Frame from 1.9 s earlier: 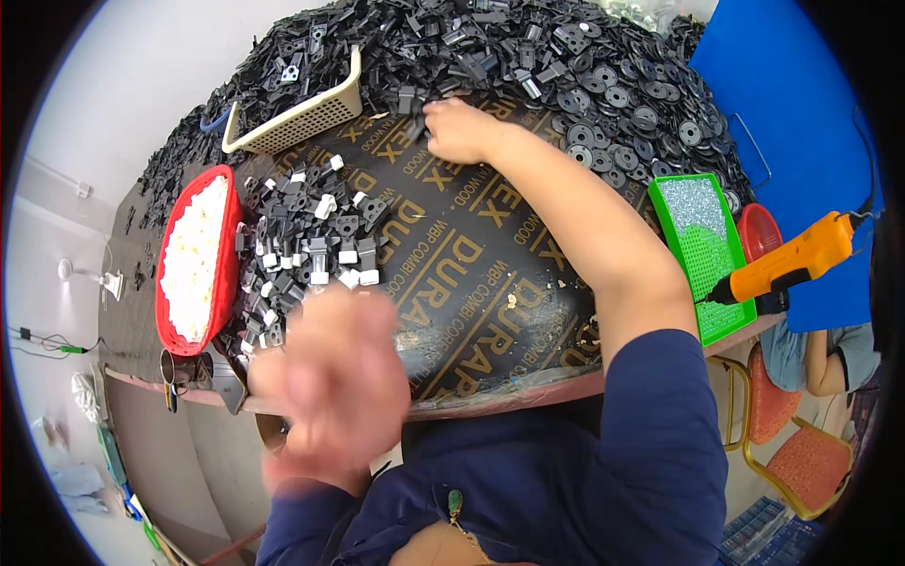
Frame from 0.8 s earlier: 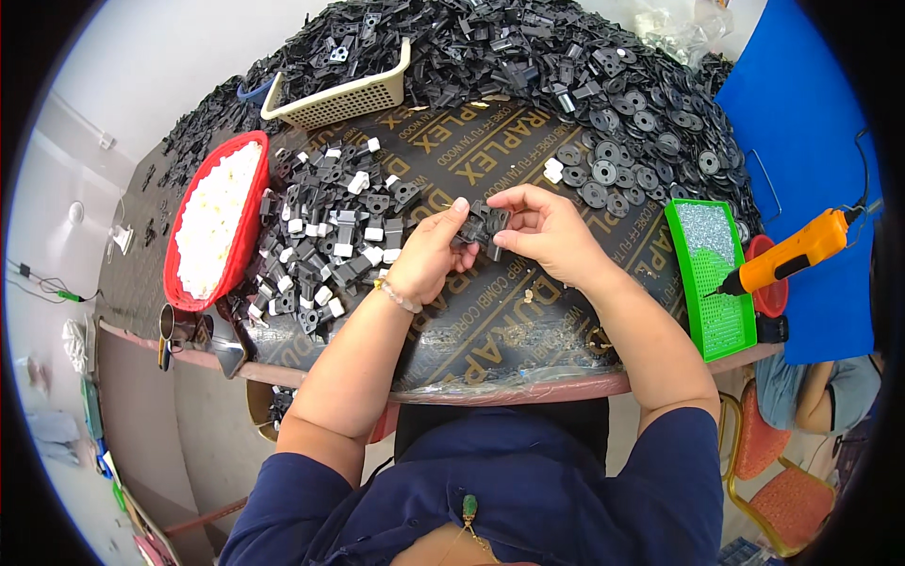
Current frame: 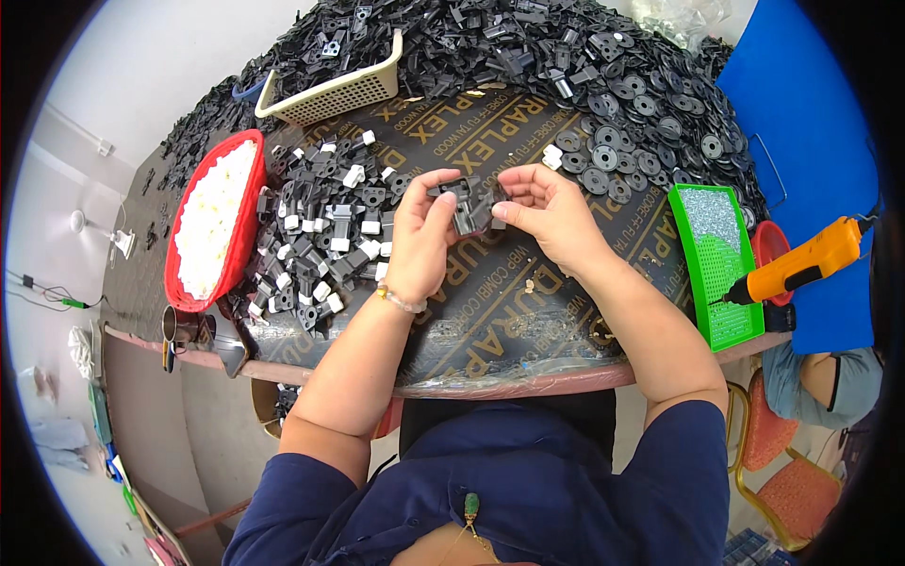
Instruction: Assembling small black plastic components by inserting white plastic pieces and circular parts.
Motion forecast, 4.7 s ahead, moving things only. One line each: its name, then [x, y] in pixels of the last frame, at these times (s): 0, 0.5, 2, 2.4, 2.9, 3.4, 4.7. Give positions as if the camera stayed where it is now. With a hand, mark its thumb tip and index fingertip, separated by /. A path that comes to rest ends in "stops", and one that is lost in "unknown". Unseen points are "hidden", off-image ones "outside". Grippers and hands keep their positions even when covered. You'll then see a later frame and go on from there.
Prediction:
black plastic bracket: [467, 205] [480, 206] [433, 177] [442, 190] [449, 199] [442, 180] hidden
white plastic cap: [550, 161] [550, 161] hidden [503, 204] [494, 208] [457, 206] hidden
left hand: [459, 200]/[459, 175] [461, 200]/[472, 185] [446, 197]/[442, 180] [460, 206]/[440, 170] [473, 212]/[446, 168] [432, 192]/[460, 171] [418, 186]/[438, 181]
right hand: [497, 211]/[497, 181] [503, 219]/[493, 177] [548, 179]/[546, 166] [502, 212]/[508, 188] [486, 218]/[494, 200] [445, 229]/[432, 149] [581, 112]/[588, 101]

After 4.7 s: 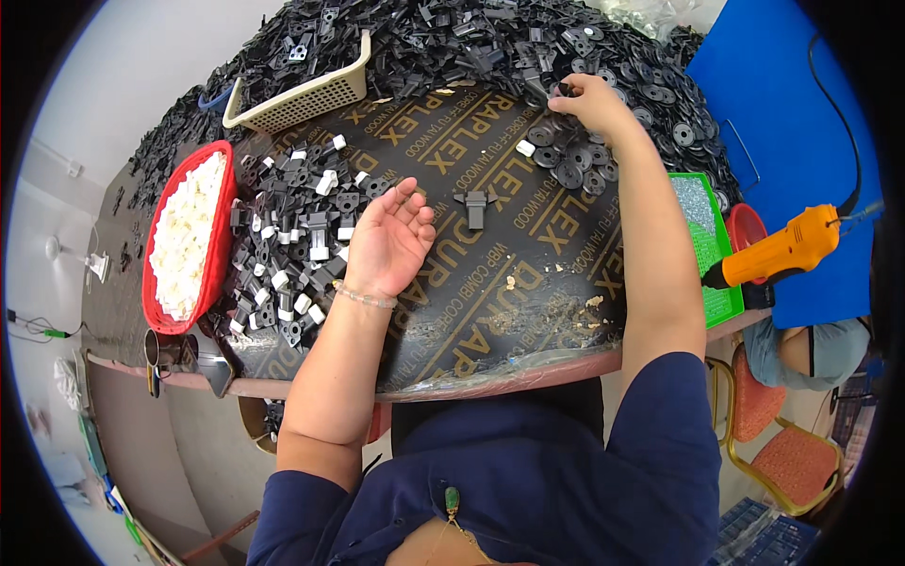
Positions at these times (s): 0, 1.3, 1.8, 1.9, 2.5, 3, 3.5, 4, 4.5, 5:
black plastic bracket: [564, 92] [435, 200] [457, 201] [454, 199] [462, 206] [424, 179] [412, 194] [411, 192] [331, 182] hidden
white plastic cap: [525, 147] [525, 147] [525, 147] [525, 147] [525, 147] [520, 150] [457, 194] [451, 205] [332, 212] hidden
left hand: [392, 190]/[412, 184] [431, 203]/[423, 174] [451, 213]/[450, 181] [448, 210]/[452, 179] [461, 227]/[461, 213] [420, 203]/[420, 192] [430, 201]/[411, 179] [433, 206]/[422, 183] [385, 189]/[425, 178] [415, 198]/[448, 186]
right hand: [551, 106]/[557, 94] [501, 215]/[491, 190] [466, 205]/[464, 178] [468, 205]/[465, 173] [474, 205]/[473, 196] [517, 155]/[520, 143] [458, 194]/[455, 186] [452, 217]/[443, 180] [337, 227]/[318, 160] [205, 284]/[168, 226]

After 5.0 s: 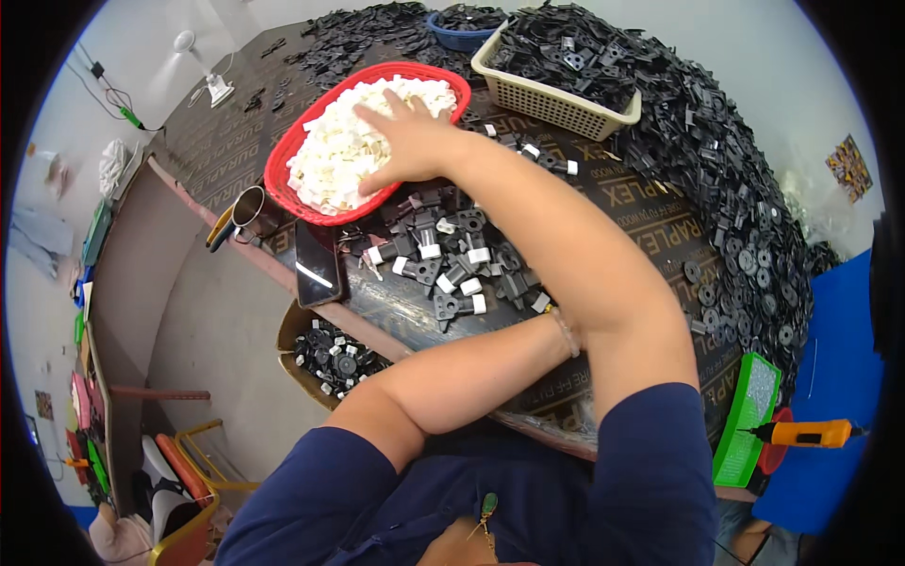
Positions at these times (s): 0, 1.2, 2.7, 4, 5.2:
black plastic bracket: [648, 301] [648, 301] [648, 301] [639, 282] [657, 278]
handful of white plastic caps: hidden [475, 90] [731, 378] stops
black plastic bracket: hidden hidden [687, 324] [689, 348] [689, 348]
left hand: [617, 265]/[641, 273] [624, 269]/[641, 275] [718, 405]/[725, 383] [642, 285]/[648, 270] [651, 276]/[653, 262]
right hand: [371, 193]/[364, 109] [461, 107]/[461, 87] [695, 330]/[696, 305] [773, 258]/[771, 254] [660, 315]/[675, 271]

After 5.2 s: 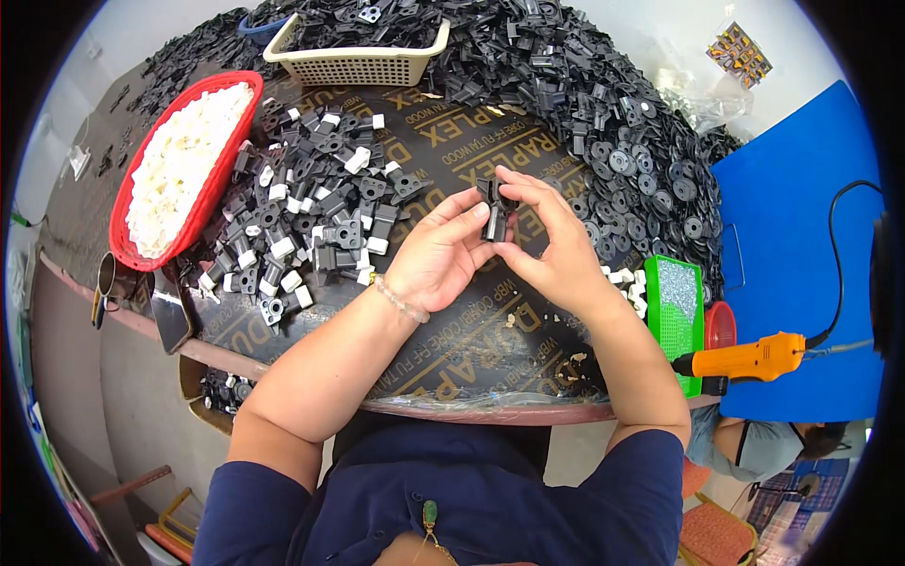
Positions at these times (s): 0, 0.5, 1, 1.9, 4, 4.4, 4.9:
black plastic bracket: [493, 208] [513, 214] [529, 240] [472, 195] hidden hidden hidden
left hand: [481, 207]/[485, 192] [513, 240]/[518, 203] [516, 258]/[513, 239] [490, 215]/[469, 176] unknown
right hand: [507, 248]/[505, 193] [529, 237]/[529, 201] [539, 254]/[538, 233] [508, 232]/[510, 213] [616, 113]/[619, 94] [639, 122]/[634, 110] [589, 114]/[610, 101]

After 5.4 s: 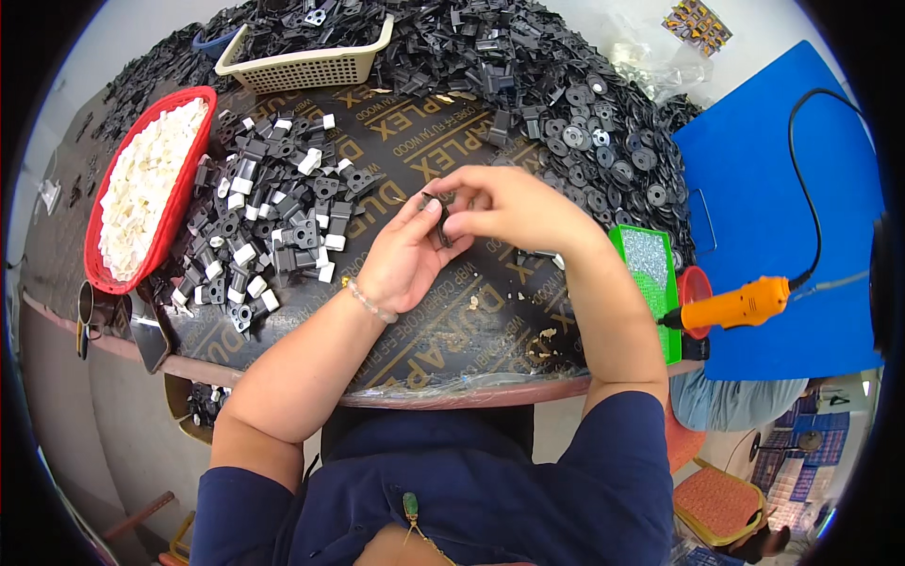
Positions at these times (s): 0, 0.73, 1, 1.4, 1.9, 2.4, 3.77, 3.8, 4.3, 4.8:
black plastic bracket: [440, 219] [470, 208] [466, 209] [481, 207] [490, 228] [431, 179] [455, 188] [450, 178] hidden hidden
white plastic cap: hidden hidden hidden hidden hidden [559, 230] [469, 222] [459, 213] hidden hidden
left hand: [433, 199]/[443, 183] [447, 208]/[455, 194] [448, 209]/[460, 196] [472, 229]/[482, 206] [474, 246]/[469, 237] [441, 205]/[435, 189] [442, 202]/[466, 193] [428, 196]/[460, 189] [382, 177]/[412, 176] [400, 194]/[420, 193]
right hand: [464, 210]/[457, 182] [491, 222]/[490, 181] [476, 230]/[477, 188] [489, 222]/[486, 187] [516, 231]/[512, 217] [569, 253]/[571, 235] [441, 246]/[447, 142] [428, 238]/[436, 139] [306, 117]/[322, 51] [605, 114]/[614, 107]

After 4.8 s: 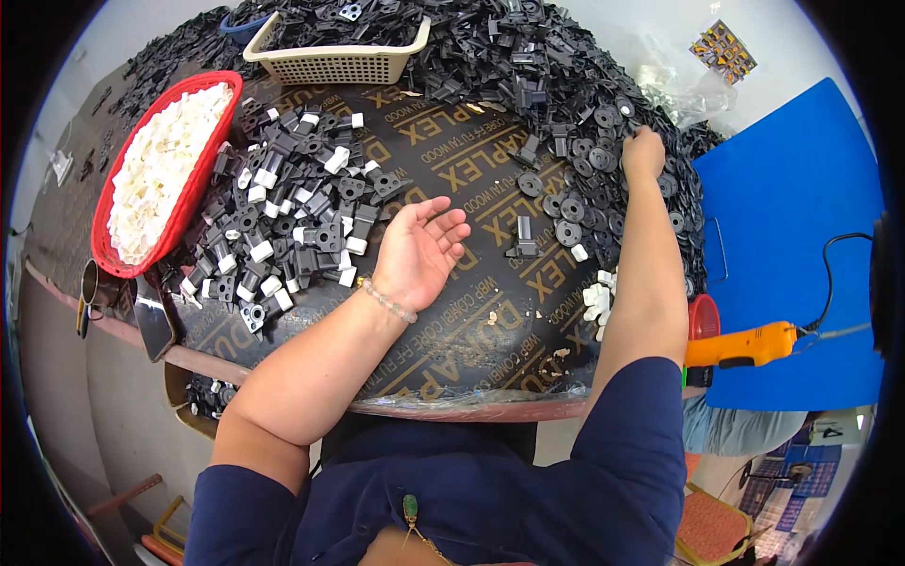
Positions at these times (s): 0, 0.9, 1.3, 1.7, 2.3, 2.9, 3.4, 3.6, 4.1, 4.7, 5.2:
black plastic bracket: [523, 238] [475, 234] [489, 242] [471, 232] [499, 252] [510, 261] [507, 250] [505, 249] [516, 250] [489, 212] [466, 212]
left hand: [426, 202]/[446, 203] [479, 242]/[485, 184] [499, 245]/[508, 228] [478, 226]/[495, 211] [491, 245]/[496, 252] [504, 263]/[507, 249] [496, 253]/[500, 229] [497, 256]/[503, 230] [505, 268]/[509, 247] [488, 238]/[492, 233] [483, 235]/[466, 196]
right hand: [629, 136]/[638, 130] [498, 245]/[503, 235] [514, 250]/[520, 231] [503, 273]/[497, 225] [509, 274]/[528, 214] [524, 250]/[560, 195] [496, 290]/[528, 219] [497, 288]/[527, 221] [528, 261]/[528, 254] [603, 257]/[614, 255] [592, 251]/[591, 243]

